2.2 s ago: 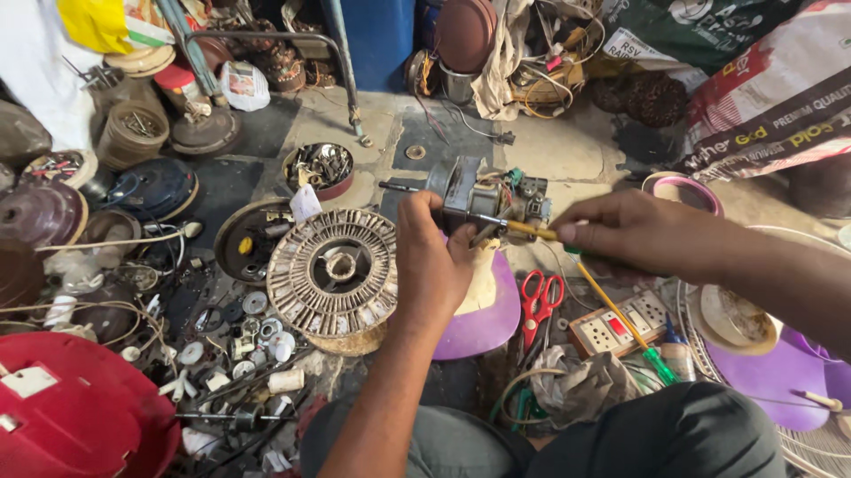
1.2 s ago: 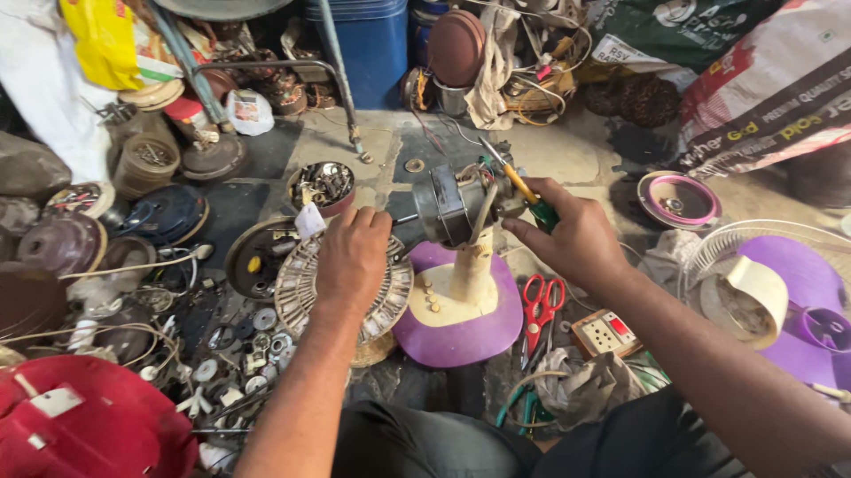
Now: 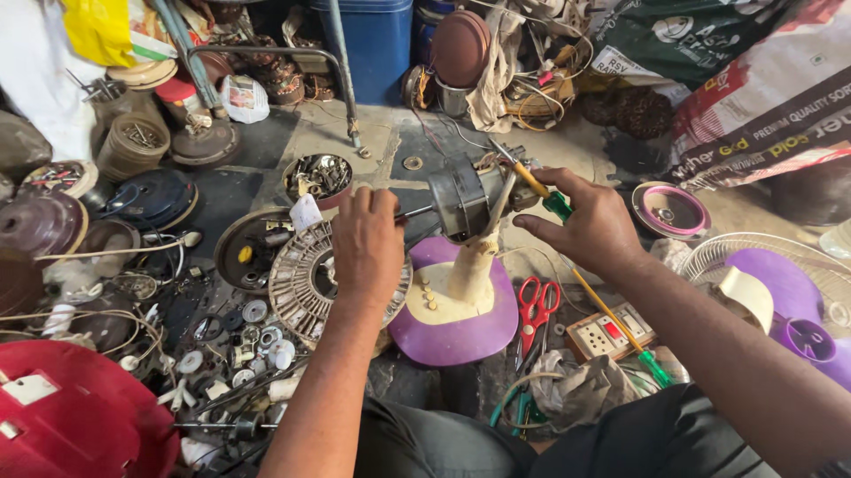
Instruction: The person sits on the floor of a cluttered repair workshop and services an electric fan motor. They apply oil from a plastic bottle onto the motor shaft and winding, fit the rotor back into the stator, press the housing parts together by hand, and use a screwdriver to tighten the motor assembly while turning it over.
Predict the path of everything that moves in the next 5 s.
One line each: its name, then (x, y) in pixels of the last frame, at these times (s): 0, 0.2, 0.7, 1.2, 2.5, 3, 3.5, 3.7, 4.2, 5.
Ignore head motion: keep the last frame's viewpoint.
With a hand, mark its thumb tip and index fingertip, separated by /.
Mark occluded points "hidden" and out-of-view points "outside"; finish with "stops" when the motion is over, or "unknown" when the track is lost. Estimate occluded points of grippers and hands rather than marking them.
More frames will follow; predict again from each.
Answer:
short yellow screwdriver with green handle: (537, 186) (536, 181) (531, 183) (536, 180) (538, 181) (532, 185) (528, 193) (528, 191) (577, 311) (523, 310)
left hand: (400, 226)/(390, 210) (386, 210)/(377, 195) (375, 211)/(388, 218) (376, 226)/(385, 212) (380, 216)/(389, 210) (388, 210)/(395, 213) (379, 212)/(383, 208) (388, 203)/(369, 208) (464, 231)/(452, 177) (460, 230)/(437, 172)
right hand: (520, 226)/(538, 175) (520, 219)/(536, 172) (510, 217)/(534, 148) (512, 210)/(529, 156) (510, 209)/(528, 156) (507, 215)/(526, 159) (503, 218)/(525, 161) (503, 218)/(525, 161) (553, 319)/(558, 310) (515, 329)/(530, 311)

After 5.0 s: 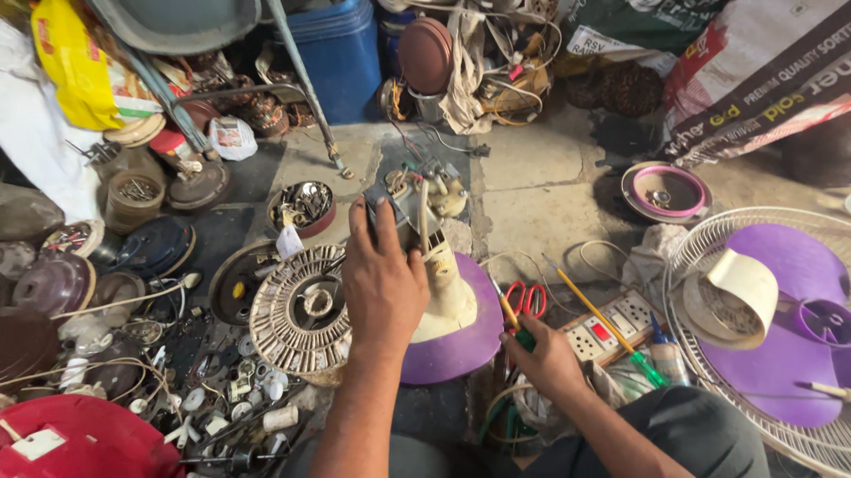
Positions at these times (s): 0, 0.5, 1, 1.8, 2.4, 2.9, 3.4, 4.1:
table fan with exposed motor and purple base: (415, 220) (416, 219) (418, 221) (418, 222) (415, 214) (417, 234) (448, 193) (437, 206)
short yellow screwdriver with green handle: (511, 316) (511, 320) (523, 309) (505, 254) (610, 359) hidden hidden (503, 182)
left hand: (416, 251)/(378, 199) (415, 258)/(380, 202) (448, 255)/(384, 207) (434, 257)/(388, 204) (421, 244)/(377, 194) (415, 226)/(398, 174) (427, 216)/(417, 180) (130, 295)/(42, 281)
right hand: (502, 337)/(519, 317) (509, 342)/(521, 321) (500, 324)/(504, 306) (473, 267)/(481, 258) (594, 368)/(589, 362) (761, 366)/(737, 384) unknown

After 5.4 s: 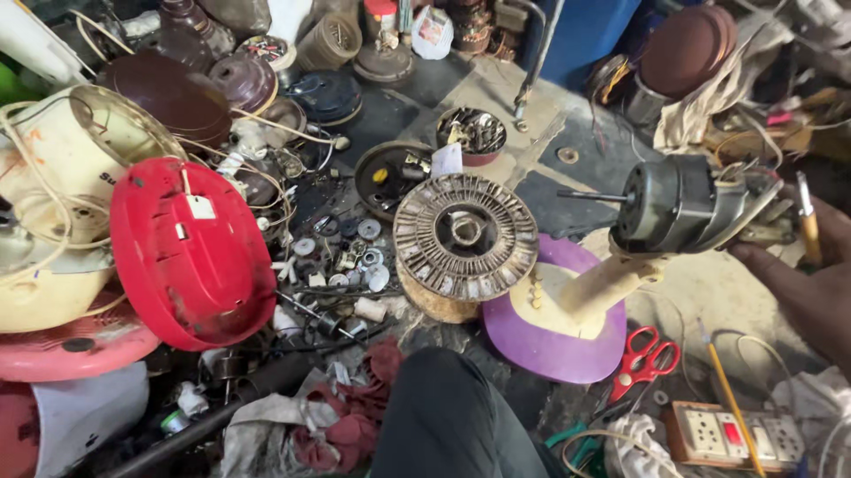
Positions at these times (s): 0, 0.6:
short yellow screwdriver with green handle: (811, 236) (771, 241)
left hand: (109, 167)/(63, 148) (704, 192)/(705, 150)
right hand: (736, 253)/(756, 198) (704, 263)/(760, 214)

